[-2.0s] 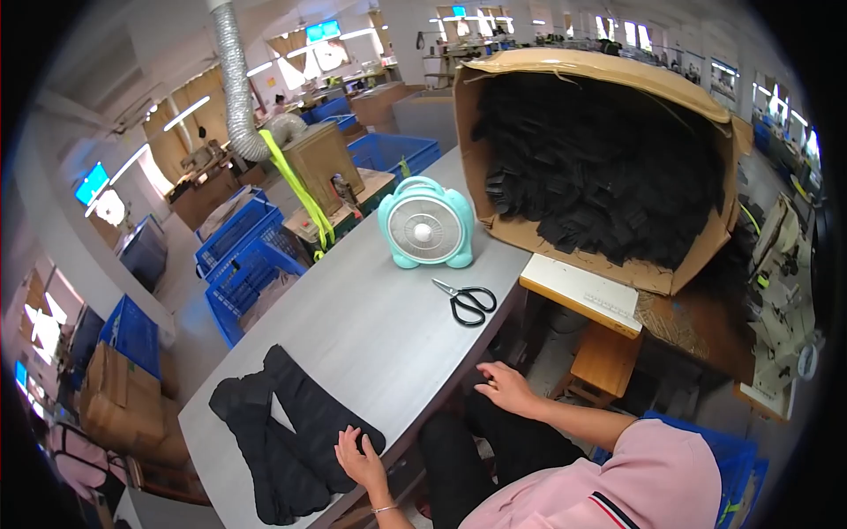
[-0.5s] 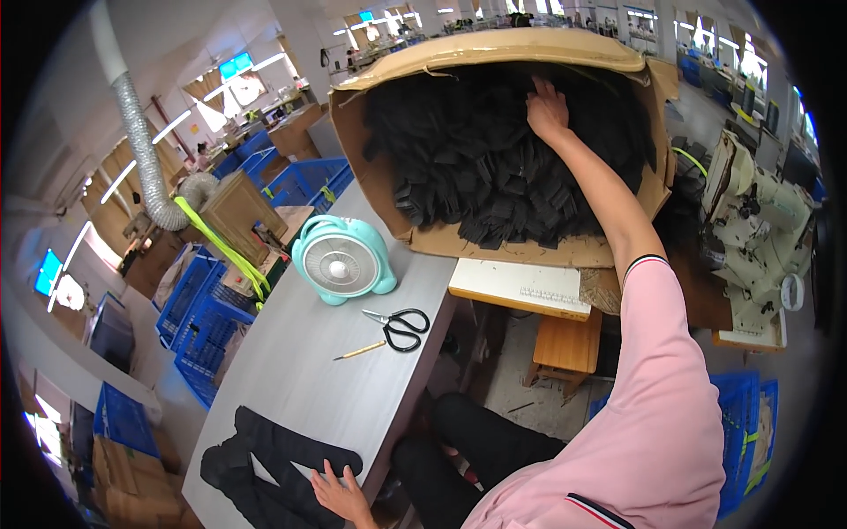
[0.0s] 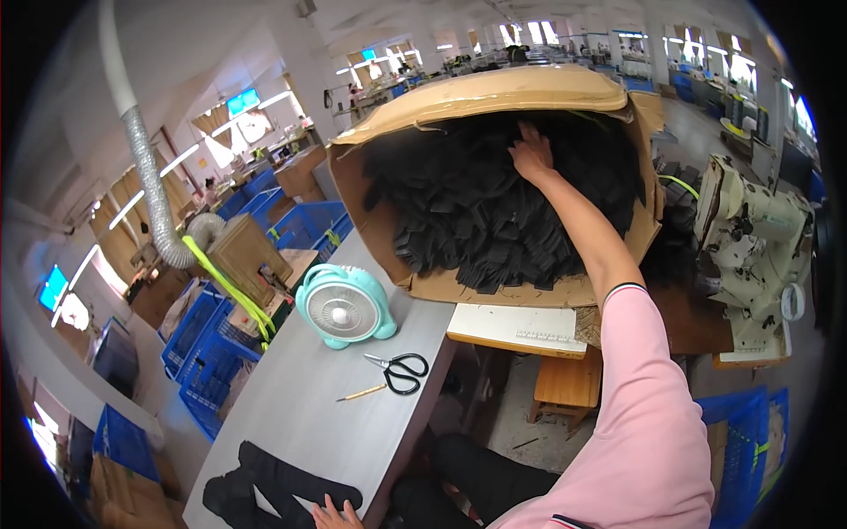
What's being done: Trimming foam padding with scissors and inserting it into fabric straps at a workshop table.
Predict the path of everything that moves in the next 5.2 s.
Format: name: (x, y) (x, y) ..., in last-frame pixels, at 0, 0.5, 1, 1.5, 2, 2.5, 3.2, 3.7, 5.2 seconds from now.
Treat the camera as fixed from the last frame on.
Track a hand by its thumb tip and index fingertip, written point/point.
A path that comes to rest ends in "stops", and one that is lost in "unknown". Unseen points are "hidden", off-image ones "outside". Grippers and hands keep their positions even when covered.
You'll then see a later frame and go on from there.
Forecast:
grey foam padding strip: hidden hidden (481, 326) (369, 506) (379, 462) (386, 466) (409, 478) (412, 454) (528, 454)
black fabric strap sleeve: (302, 481) (302, 481) (302, 481) (302, 481) (302, 481) (302, 481) (302, 481) (302, 481) (310, 452)
left hand: (348, 503)/(327, 498) (347, 503)/(326, 498) (342, 505)/(322, 500) (354, 505)/(328, 500) (376, 501)/(368, 494) (403, 474)/(402, 469) (406, 480)/(405, 480) (423, 487)/(412, 480) (362, 488)/(361, 489)
right hand: (509, 150)/(516, 146) (510, 175)/(517, 166) (509, 402)/(512, 386) (454, 490)/(441, 480) (464, 486)/(460, 476) (468, 485)/(465, 482) (453, 454)/(443, 442) (429, 460)/(419, 450) (460, 471)/(450, 466)

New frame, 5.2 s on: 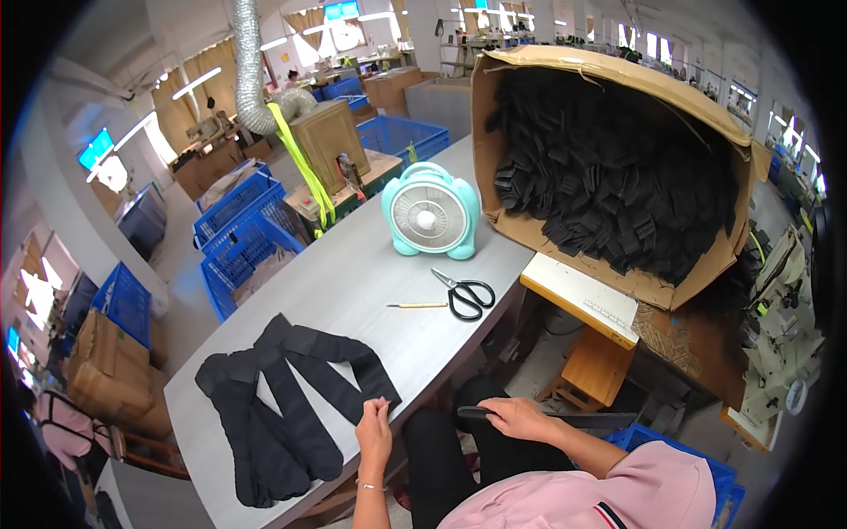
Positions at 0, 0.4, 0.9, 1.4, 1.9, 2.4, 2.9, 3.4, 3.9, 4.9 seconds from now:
grey foam padding strip: (559, 419) (547, 421) (546, 420) (510, 424) (435, 420) (435, 425) (434, 426) (434, 428) (496, 403) (459, 438)
black fabric strap sleeve: (347, 350) (330, 353) (359, 369) (369, 383) (370, 383) (374, 383) (374, 383) (372, 382) (379, 384) (383, 390)
left hand: (384, 405)/(381, 406) (379, 394)/(361, 379) (417, 407)/(417, 401) (404, 422)/(403, 411) (374, 421)/(405, 411) (409, 425)/(408, 412) (408, 426)/(407, 415) (403, 426)/(403, 415) (421, 432)/(425, 427) (425, 433)/(428, 431)
right hand: (490, 416)/(481, 407) (473, 427)/(461, 414) (468, 416)/(467, 406) (427, 420)/(426, 405) (423, 422)/(417, 393) (422, 423)/(418, 402) (420, 422)/(418, 407) (419, 422)/(420, 414) (428, 433)/(428, 412) (435, 436)/(442, 429)

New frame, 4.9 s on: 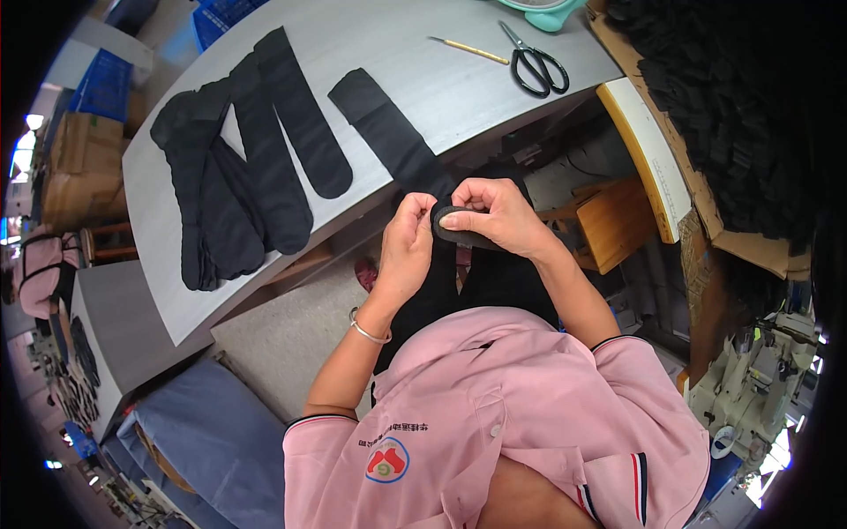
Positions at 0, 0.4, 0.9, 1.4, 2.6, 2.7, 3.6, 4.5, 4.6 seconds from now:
grey foam padding strip: (476, 238) (541, 253) (544, 246) (543, 251) (520, 253) (525, 257) (515, 261) (526, 274) (524, 272)
black fabric strap sleeve: (393, 138) (397, 135) (398, 141) (416, 141) (433, 151) (433, 151) (444, 164) (456, 159) (450, 153)
left hand: (432, 213)/(436, 211) (433, 211)/(427, 211) (445, 231)/(441, 231) (454, 224)/(447, 222) (492, 213)/(488, 210) (488, 212)/(487, 211) (504, 200)/(515, 205) (423, 119)/(427, 113) (414, 106)/(416, 99)
right hand: (446, 223)/(458, 217) (448, 223)/(461, 219) (456, 238)/(465, 230) (466, 222)/(475, 216) (505, 210)/(506, 202) (507, 207)/(508, 201) (509, 222)/(514, 217) (507, 232)/(507, 232) (502, 228)/(501, 228)

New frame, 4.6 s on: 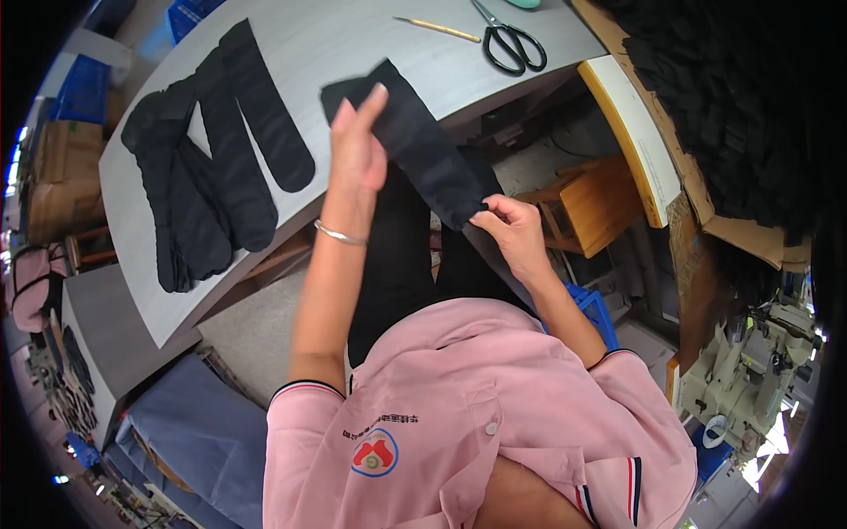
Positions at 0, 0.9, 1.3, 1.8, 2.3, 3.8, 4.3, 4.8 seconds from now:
grey foam padding strip: (500, 262) (470, 235) (447, 230) (449, 239) (447, 236) (452, 218) (441, 221) (442, 225)
black fabric strap sleeve: (417, 139) (373, 98) (372, 99) (368, 100) (369, 99) (365, 110) stops
left hand: (376, 91)/(379, 84) (411, 158)/(431, 159) (437, 165)/(453, 165) (437, 162)/(454, 185) (428, 173)/(436, 200) (422, 161)/(444, 164) (420, 162)/(441, 161) (430, 157)/(442, 156)
right hand: (475, 215)/(474, 215) (435, 179)/(438, 178) (452, 177)/(460, 166) (442, 168)/(452, 170) (454, 172)/(458, 170) (459, 237)/(450, 195) (447, 203)/(438, 174) (444, 191)/(446, 189)

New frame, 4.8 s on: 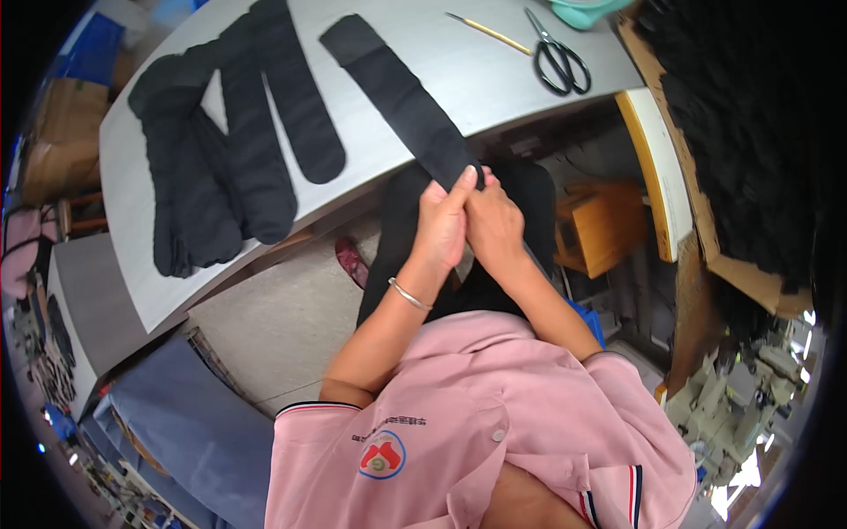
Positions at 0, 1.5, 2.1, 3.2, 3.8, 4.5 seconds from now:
grey foam padding strip: (468, 238) (476, 213) (473, 215) (473, 210) (472, 198) (455, 205)
black fabric strap sleeve: (405, 102) (405, 89) (416, 99) (416, 105) (415, 99) (399, 119)
left hand: (469, 168)/(479, 168) (465, 156)/(486, 167) (464, 153)/(481, 162) (466, 153)/(480, 166) (464, 148)/(477, 156) (438, 158)/(469, 173)
right hand: (472, 202)/(474, 200) (480, 197)/(471, 165) (473, 199)/(473, 187) (478, 207)/(474, 171) (470, 192)/(466, 160) (465, 208)/(456, 191)

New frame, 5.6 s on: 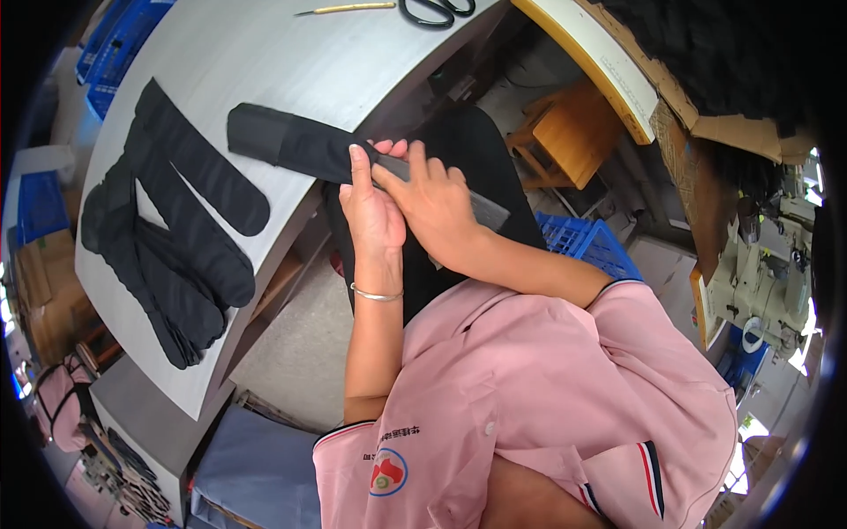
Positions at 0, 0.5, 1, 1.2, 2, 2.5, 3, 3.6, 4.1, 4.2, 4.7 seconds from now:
grey foam padding strip: (381, 164) (379, 174) (374, 170) (361, 153) (362, 165) (369, 151) (358, 150) (369, 143) (369, 139) (372, 136) (365, 143)
black fabric strap sleeve: (302, 143) (315, 147) (313, 137) (309, 124) (314, 136) (341, 125) (336, 124) (341, 118) (354, 121) (355, 120) (347, 128)
left hand: (353, 148)/(378, 145) (347, 152)/(368, 145) (354, 150)/(383, 151) (362, 149)/(392, 150) (353, 152)/(377, 148) (380, 149)/(397, 142) (364, 167)/(400, 160) (352, 136)/(391, 132) (383, 177)/(422, 167) (356, 170)/(412, 153) (377, 149)/(405, 155)
right hand: (403, 188)/(382, 162) (414, 206)/(401, 189) (425, 209)/(396, 183) (401, 187)/(386, 166) (404, 217)/(395, 187) (281, 85)/(297, 86) (284, 67)/(299, 77) (297, 64)/(328, 67) (301, 58)/(329, 64) (301, 60)/(328, 66) (294, 65)/(323, 68)

